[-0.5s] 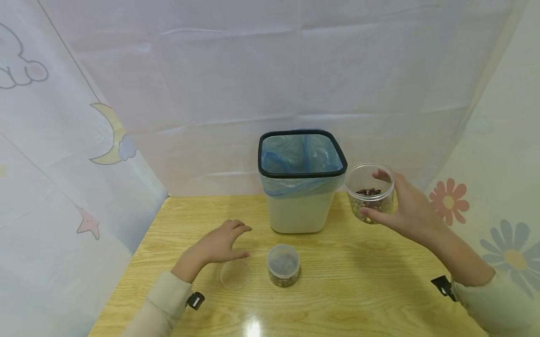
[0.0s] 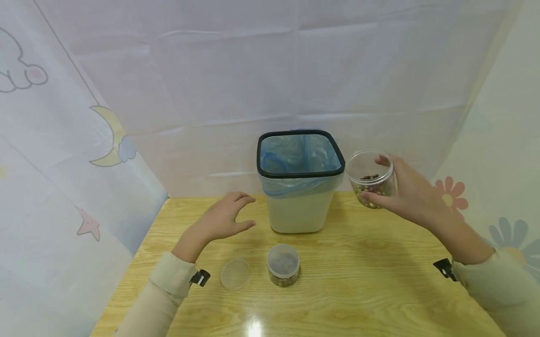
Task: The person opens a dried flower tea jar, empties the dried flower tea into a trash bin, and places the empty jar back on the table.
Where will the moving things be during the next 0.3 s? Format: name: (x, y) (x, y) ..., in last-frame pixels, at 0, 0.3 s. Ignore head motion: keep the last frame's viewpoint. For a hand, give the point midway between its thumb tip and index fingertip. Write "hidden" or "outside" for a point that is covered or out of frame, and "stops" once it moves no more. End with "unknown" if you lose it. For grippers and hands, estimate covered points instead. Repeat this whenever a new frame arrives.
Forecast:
left hand: (260, 213) (260, 196)

